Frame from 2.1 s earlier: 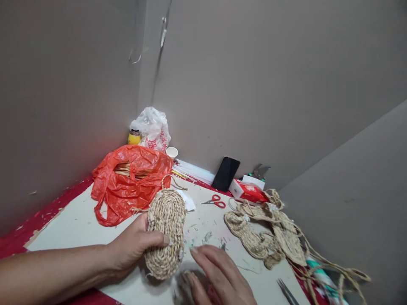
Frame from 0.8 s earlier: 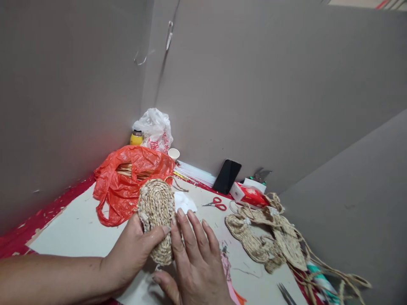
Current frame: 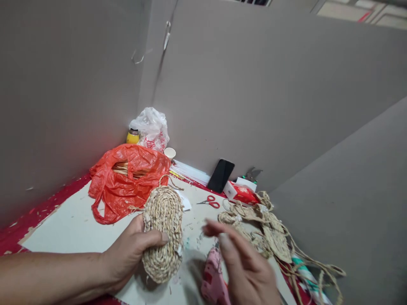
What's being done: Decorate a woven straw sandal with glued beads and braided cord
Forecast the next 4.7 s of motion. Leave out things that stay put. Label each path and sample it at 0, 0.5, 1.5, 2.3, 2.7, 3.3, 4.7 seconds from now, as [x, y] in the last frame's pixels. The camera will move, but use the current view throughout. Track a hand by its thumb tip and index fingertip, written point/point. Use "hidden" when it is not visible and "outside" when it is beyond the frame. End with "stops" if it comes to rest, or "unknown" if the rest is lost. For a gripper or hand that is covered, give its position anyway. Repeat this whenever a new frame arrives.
left hand: [167, 238]/[170, 221] [176, 244]/[176, 225] [177, 250]/[178, 226] [178, 249]/[176, 226] [174, 245]/[174, 225] [177, 263]/[180, 238] [168, 246]/[175, 220]
right hand: [220, 240]/[209, 227] [182, 253]/[186, 269] [213, 236]/[202, 259] [178, 272]/[178, 253] [169, 273]/[171, 249] [180, 240]/[184, 255] [231, 258]/[232, 284]

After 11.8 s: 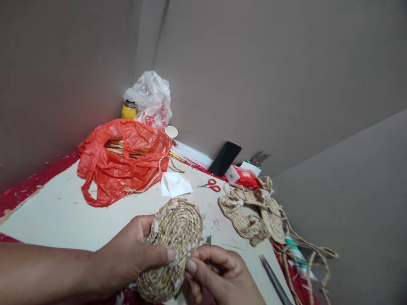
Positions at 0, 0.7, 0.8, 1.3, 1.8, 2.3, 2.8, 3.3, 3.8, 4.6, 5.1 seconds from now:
woven straw sandal with red beads: [170, 249] [167, 235] [163, 234] [220, 240] [240, 226] [227, 204] [356, 191] [324, 189] [326, 198] [267, 170] [273, 193]
left hand: [185, 259]/[193, 232] [176, 242]/[184, 225] [173, 239]/[182, 218] [217, 220]/[230, 243] [262, 254]/[236, 220] [225, 187]/[247, 201] [313, 170]/[361, 190] [308, 185]/[317, 190] [300, 185]/[315, 205] [251, 142]/[298, 180] [257, 150]/[314, 202]
right hand: [185, 258]/[188, 268] [186, 241]/[185, 251] [201, 237]/[192, 243] [201, 289]/[186, 261] [220, 261]/[216, 263] outside/[319, 302] unknown

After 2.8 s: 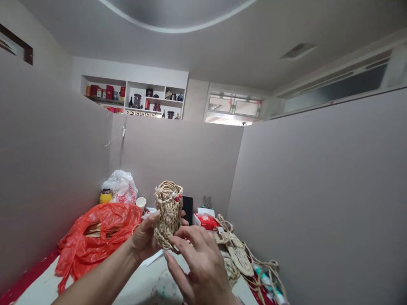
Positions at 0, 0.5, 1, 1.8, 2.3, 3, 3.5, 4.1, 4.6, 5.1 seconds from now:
woven straw sandal with red beads: [168, 215] [169, 217] [176, 220] [167, 216] [169, 225] [171, 231] [172, 232] [188, 230] [196, 234] [196, 233]
left hand: [159, 212]/[181, 214] [162, 217]/[178, 218] [169, 218]/[182, 225] [158, 206]/[179, 216] [160, 209]/[180, 224] [165, 213]/[185, 226] [165, 218]/[181, 224] [176, 234]/[180, 233] [183, 249]/[181, 233] [185, 239]/[184, 241]
right hand: [172, 252]/[170, 244] [171, 245]/[168, 251] [170, 245]/[168, 248] [191, 233]/[190, 224] [185, 248]/[178, 234] [183, 253]/[172, 253] [199, 232]/[191, 240] [196, 228]/[190, 224] [205, 236]/[200, 233] [204, 237]/[198, 229]

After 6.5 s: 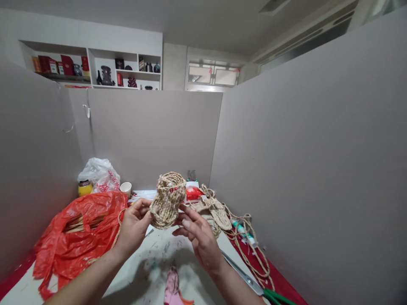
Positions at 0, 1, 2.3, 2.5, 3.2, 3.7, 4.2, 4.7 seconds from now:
woven straw sandal with red beads: [168, 200] [177, 203] [173, 208] [176, 210] [178, 215] [178, 215] [170, 207] [162, 197]
left hand: [159, 210]/[156, 210] [168, 222]/[167, 207] [165, 219]/[167, 215] [167, 222]/[170, 216] [168, 225]/[163, 232] [172, 229]/[168, 224] [165, 215]/[167, 220] [157, 207]/[158, 208]
right hand: [182, 219]/[177, 206] [180, 218]/[176, 217] [176, 222]/[174, 219] [173, 226]/[172, 218] [167, 233]/[166, 233] [172, 224]/[171, 225] [170, 227]/[168, 220] [159, 288]/[163, 285]

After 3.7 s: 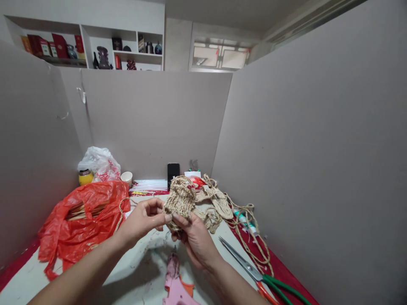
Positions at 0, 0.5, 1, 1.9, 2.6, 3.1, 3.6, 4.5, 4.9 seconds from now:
woven straw sandal with red beads: [179, 205] [171, 197] [162, 186] [172, 195] [176, 201] [183, 212] [180, 213] [181, 212] [183, 210]
left hand: [173, 219]/[169, 214] [165, 205]/[168, 210] [157, 197]/[158, 197] [165, 204]/[170, 206] [169, 213]/[172, 204] [172, 215]/[173, 215] [169, 216]/[165, 220] [171, 217]/[168, 225] [177, 225]/[179, 210]
right hand: [173, 214]/[172, 215] [170, 217]/[168, 210] [159, 274]/[163, 272] [182, 205]/[179, 220] [183, 205]/[178, 204] [177, 212]/[176, 203] stops

